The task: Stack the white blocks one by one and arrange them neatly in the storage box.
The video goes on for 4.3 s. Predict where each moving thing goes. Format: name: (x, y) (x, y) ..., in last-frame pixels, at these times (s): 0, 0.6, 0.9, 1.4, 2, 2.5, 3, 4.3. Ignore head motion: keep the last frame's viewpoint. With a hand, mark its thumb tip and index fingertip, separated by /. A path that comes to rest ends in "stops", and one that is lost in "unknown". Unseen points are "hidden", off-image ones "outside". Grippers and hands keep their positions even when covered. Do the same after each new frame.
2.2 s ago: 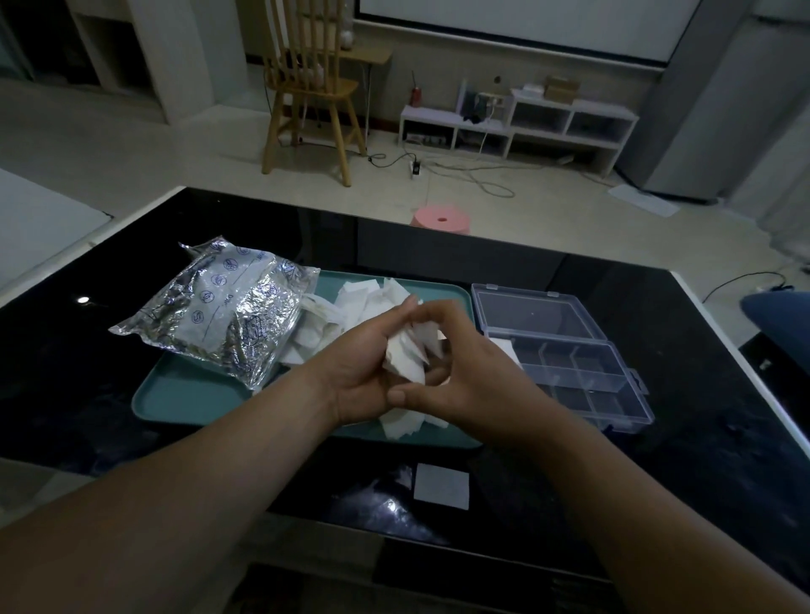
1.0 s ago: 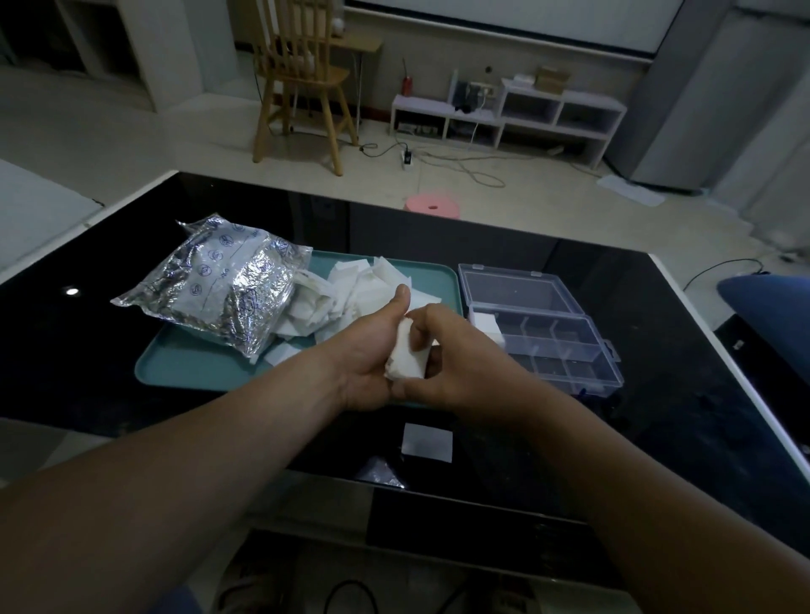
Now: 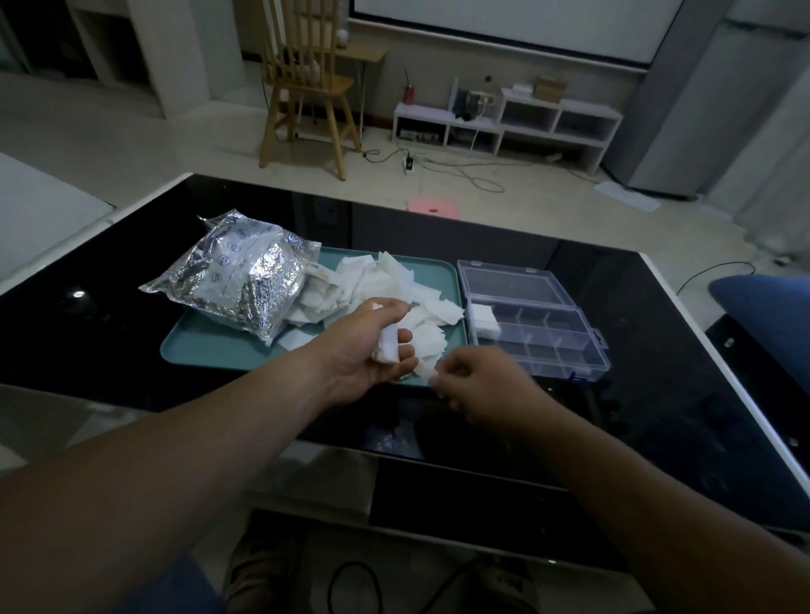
stack of white square pads: (386, 342) (380, 306) (368, 285) (371, 289) (408, 280) (478, 294) (486, 299) (524, 298)
left hand: (412, 308)/(413, 311) (399, 293)/(393, 289) (396, 272)/(388, 274) (395, 269)/(395, 273) (426, 264)/(432, 268) (471, 273)/(500, 299) (471, 275)/(502, 304) (495, 325)/(498, 320)
right hand: (432, 377)/(435, 383) (435, 288)/(422, 296) (457, 301)/(453, 290) (460, 315)/(445, 316) (423, 289)/(413, 283) (460, 338)/(476, 310) (457, 346)/(478, 314) (530, 309)/(533, 308)

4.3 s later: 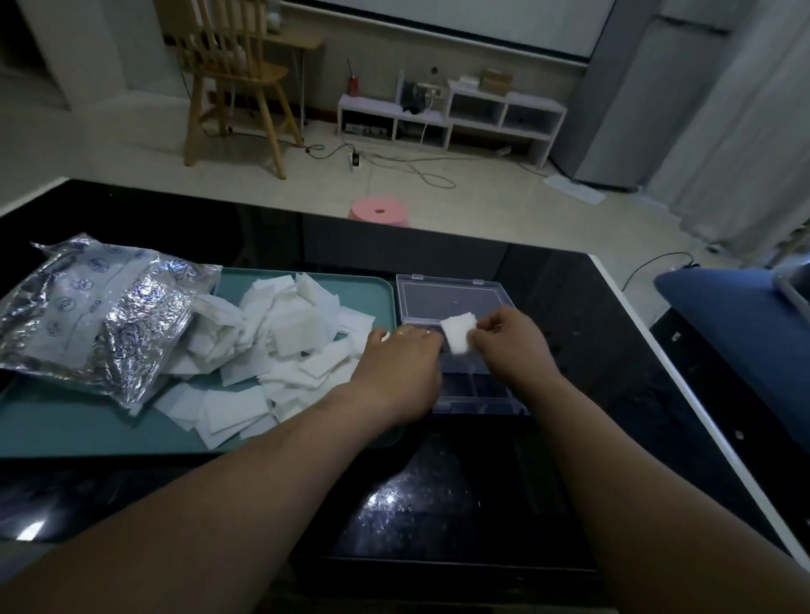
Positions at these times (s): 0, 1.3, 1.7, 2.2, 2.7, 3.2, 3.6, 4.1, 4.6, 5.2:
stack of white square pads: (459, 333) (417, 348) stops
stack of white square pads: hidden hidden (277, 324) (288, 322) (341, 275) (338, 289) (317, 289) (280, 337) (276, 360) (290, 342)
left hand: (433, 358)/(437, 349) (394, 350)/(403, 338) (225, 302)/(257, 279) (254, 315)/(270, 284) (247, 274)/(267, 238) (304, 281)/(323, 244) (349, 283)/(322, 246) (307, 281)/(328, 318) (308, 288)/(345, 336) (305, 306)/(352, 317)
right hand: (473, 333)/(476, 332) (418, 318)/(403, 325) (312, 300)/(330, 269) (300, 309)/(310, 326) (369, 280)/(359, 297) (360, 279)/(334, 292) (340, 315)/(338, 323) (268, 373)/(299, 330) (264, 407)/(293, 354) (298, 367)/(318, 338)

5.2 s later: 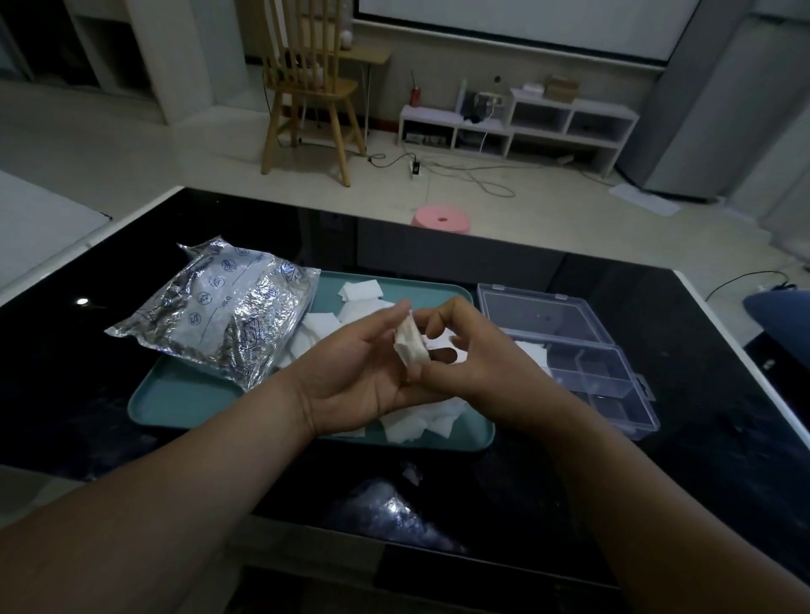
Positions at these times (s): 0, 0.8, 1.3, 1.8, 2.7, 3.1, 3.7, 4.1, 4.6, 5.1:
stack of white square pads: (410, 344) (401, 332) (395, 336) (401, 341) (380, 342) (368, 334) (386, 341) (407, 344) (418, 360) (432, 363)
left hand: (418, 312)/(455, 324) (420, 311)/(412, 302) (408, 313)/(403, 306) (407, 311)/(407, 305) (401, 296)/(412, 303) (397, 296)/(401, 302) (418, 339)/(415, 321) (421, 304)/(435, 305) (430, 318)/(460, 332) (440, 311)/(467, 347)
right hand: (412, 367)/(429, 342) (422, 334)/(434, 342) (414, 338)/(427, 353) (421, 336)/(431, 349) (457, 327)/(452, 326) (459, 364)/(448, 347) (467, 313)/(469, 335) (417, 335)/(413, 334) (420, 384)/(439, 351) (419, 399)/(447, 360)

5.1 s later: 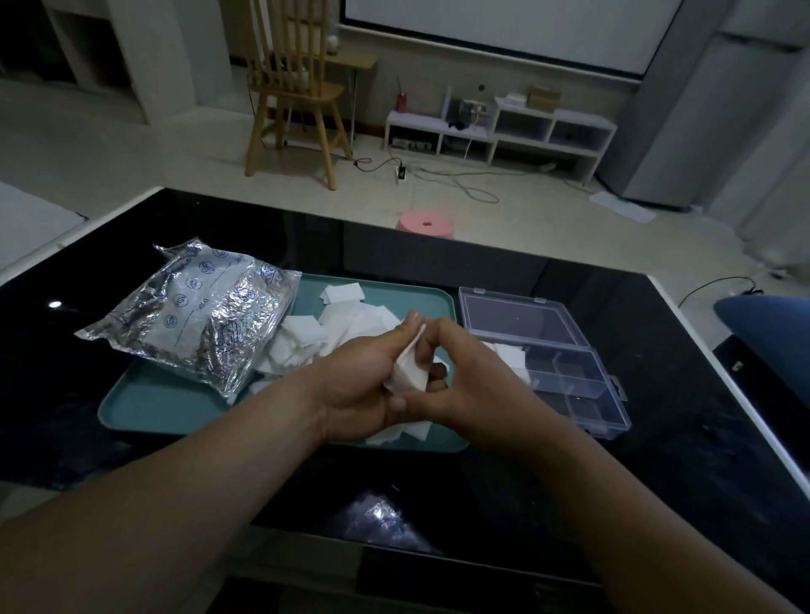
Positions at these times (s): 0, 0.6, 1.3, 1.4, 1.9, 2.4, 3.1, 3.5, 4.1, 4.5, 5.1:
stack of white square pads: (408, 365) (436, 373) (415, 355) (423, 339) (464, 343) (584, 336) (556, 366) (535, 370) stops
stack of white square pads: hidden hidden hidden hidden hidden hidden hidden hidden (374, 332) (403, 329) (350, 364)
left hand: (418, 314)/(443, 349) (439, 318)/(471, 348) (412, 304)/(445, 334) (417, 319)/(448, 328) (444, 327)/(465, 315) (536, 357)/(539, 344) (536, 385)/(528, 368) (518, 358)/(522, 343) (350, 331)/(369, 298) (361, 309)/(365, 295) (369, 334)/(377, 329)
right hand: (396, 401)/(424, 362) (412, 392)/(438, 363) (408, 380)/(428, 357) (414, 353)/(432, 350) (464, 336)/(466, 339) (576, 343)/(584, 336) (561, 360)/(569, 345) (533, 323)/(524, 333) (356, 353)/(370, 309) (407, 325)/(407, 332) (416, 312)/(412, 321)

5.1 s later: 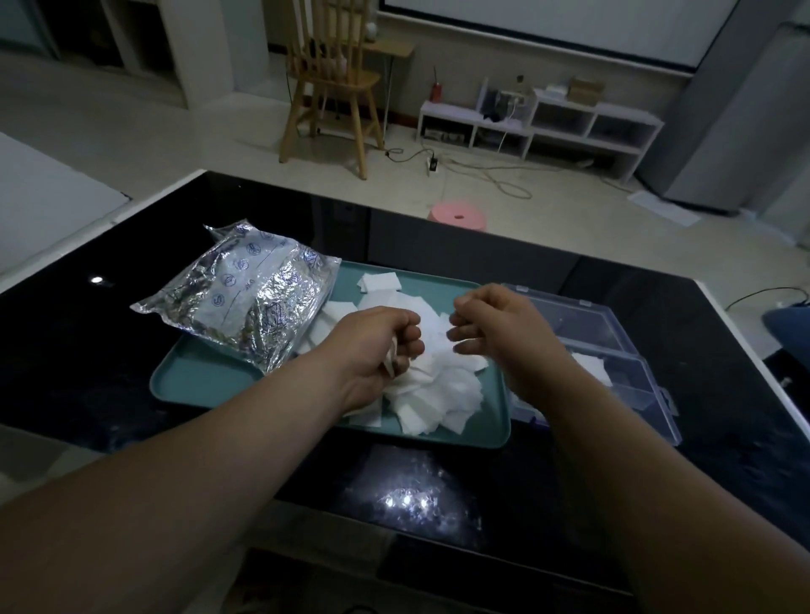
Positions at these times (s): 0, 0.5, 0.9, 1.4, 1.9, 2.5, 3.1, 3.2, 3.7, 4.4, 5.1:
stack of white square pads: (391, 353) (377, 333) (382, 346) (393, 336) (404, 325) (434, 346) (428, 339) (426, 347) (424, 346) (418, 337) (436, 329)
left hand: (411, 324)/(419, 320) (403, 313)/(403, 306) (395, 323)/(407, 305) (439, 282)/(445, 264) (411, 284)/(431, 292) (441, 292)/(460, 304) (436, 284)/(463, 324) (437, 283)/(461, 324) (437, 290)/(462, 308) (430, 278)/(473, 314) (436, 307)/(466, 317)
right hand: (459, 305)/(455, 313) (436, 387)/(418, 346) (452, 324)/(454, 337) (433, 314)/(435, 334) (449, 311)/(449, 319) (448, 305)/(453, 312) (407, 371)/(437, 331) (401, 382)/(433, 338) (427, 337)/(442, 342) (404, 374)/(431, 348) (439, 351)/(462, 323)

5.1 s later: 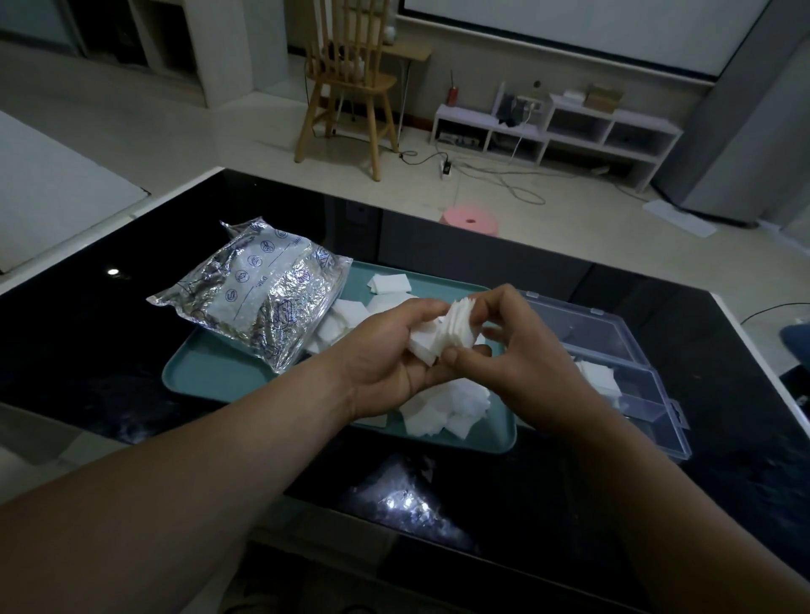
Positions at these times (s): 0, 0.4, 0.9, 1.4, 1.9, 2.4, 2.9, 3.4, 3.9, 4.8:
stack of white square pads: (445, 332) (442, 340) (448, 319) (441, 347) (489, 357) (531, 365) (559, 369) (590, 351) (673, 351) (631, 385)
left hand: (446, 309)/(475, 320) (450, 315)/(482, 323) (443, 306)/(471, 305) (442, 305)/(483, 326) (484, 303)/(530, 330) (526, 311)/(573, 343) (556, 313)/(603, 351) (583, 341)/(598, 326) (620, 378)/(623, 357) (621, 407)/(624, 368)
right hand: (447, 353)/(471, 326) (432, 365)/(459, 337) (450, 335)/(479, 316) (425, 373)/(453, 337) (471, 384)/(502, 353) (505, 398)/(535, 357) (540, 402)/(568, 364) (605, 341)/(608, 353) (683, 355)/(695, 350) (644, 377)/(648, 371)

